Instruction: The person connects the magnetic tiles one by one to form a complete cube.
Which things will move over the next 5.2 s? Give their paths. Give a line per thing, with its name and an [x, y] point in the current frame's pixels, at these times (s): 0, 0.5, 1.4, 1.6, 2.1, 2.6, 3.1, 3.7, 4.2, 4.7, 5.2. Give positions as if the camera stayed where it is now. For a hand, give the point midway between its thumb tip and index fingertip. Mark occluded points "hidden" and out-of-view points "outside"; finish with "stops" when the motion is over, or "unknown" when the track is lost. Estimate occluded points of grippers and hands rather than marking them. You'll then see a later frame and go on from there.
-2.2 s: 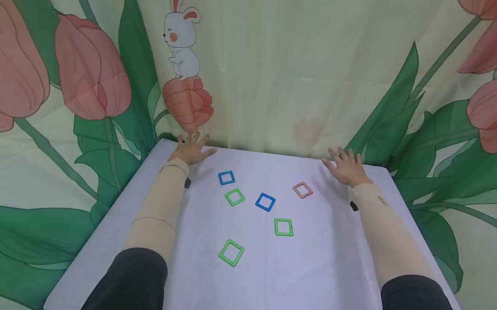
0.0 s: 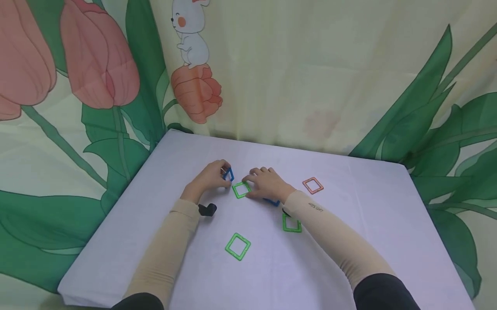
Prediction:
blue square magnetic tile: [228, 175] [229, 185] stops
blue square magnetic tile: [273, 201] [273, 201] [273, 201] [273, 201] [273, 201] [273, 201] [274, 195] [266, 177] [248, 170] [239, 175] [238, 175]
left hand: [232, 176] [231, 185] stops
right hand: [247, 188] [247, 187] [246, 186] [246, 186] [250, 183] [280, 187] [286, 193] [276, 173] [256, 166] [245, 170] [244, 171]

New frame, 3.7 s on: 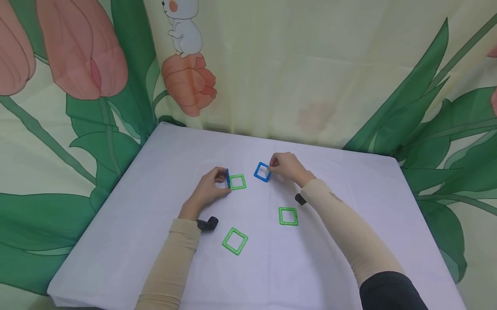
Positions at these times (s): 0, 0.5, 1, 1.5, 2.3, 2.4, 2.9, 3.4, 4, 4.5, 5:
blue square magnetic tile: [263, 172] [245, 165] [235, 170] stops
orange square magnetic tile: [310, 179] [310, 179] [310, 179] [310, 179] [310, 179] [310, 179] [310, 178] [311, 178] [301, 175] [270, 170] [249, 173]
right hand: [273, 168] [252, 161] [241, 165] [240, 166] [240, 161] [244, 158] [300, 170] [319, 182] [306, 174] [272, 169] [252, 172]

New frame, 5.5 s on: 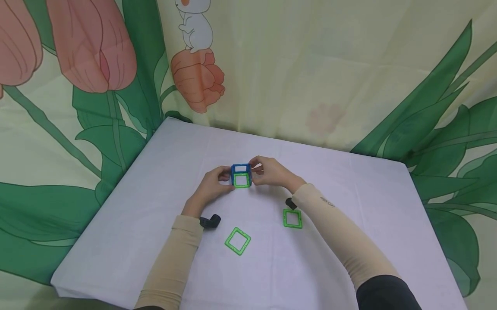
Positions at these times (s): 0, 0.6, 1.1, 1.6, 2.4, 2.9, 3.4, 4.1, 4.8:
green square magnetic tile: [293, 219] [293, 219] [293, 219] [293, 219] [285, 213] [256, 194] [244, 188] [242, 183] [243, 183]
right hand: [253, 173] [253, 173] [272, 178] [296, 209] [293, 208] [262, 191] [249, 183] [247, 179] [243, 216]

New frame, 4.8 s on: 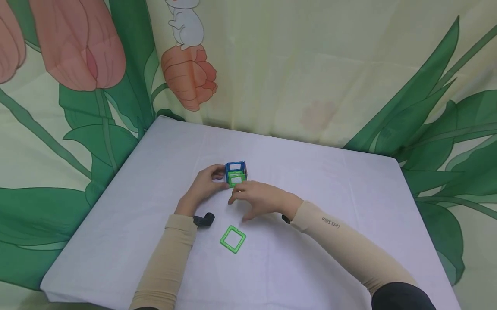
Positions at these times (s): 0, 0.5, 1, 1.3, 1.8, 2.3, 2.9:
green square magnetic tile: [233, 239] [233, 239] [234, 242] [234, 240] [238, 183] [237, 167] [236, 168]
right hand: [238, 214] [239, 242] [239, 240] [238, 238] [243, 185] [243, 169] [241, 170]

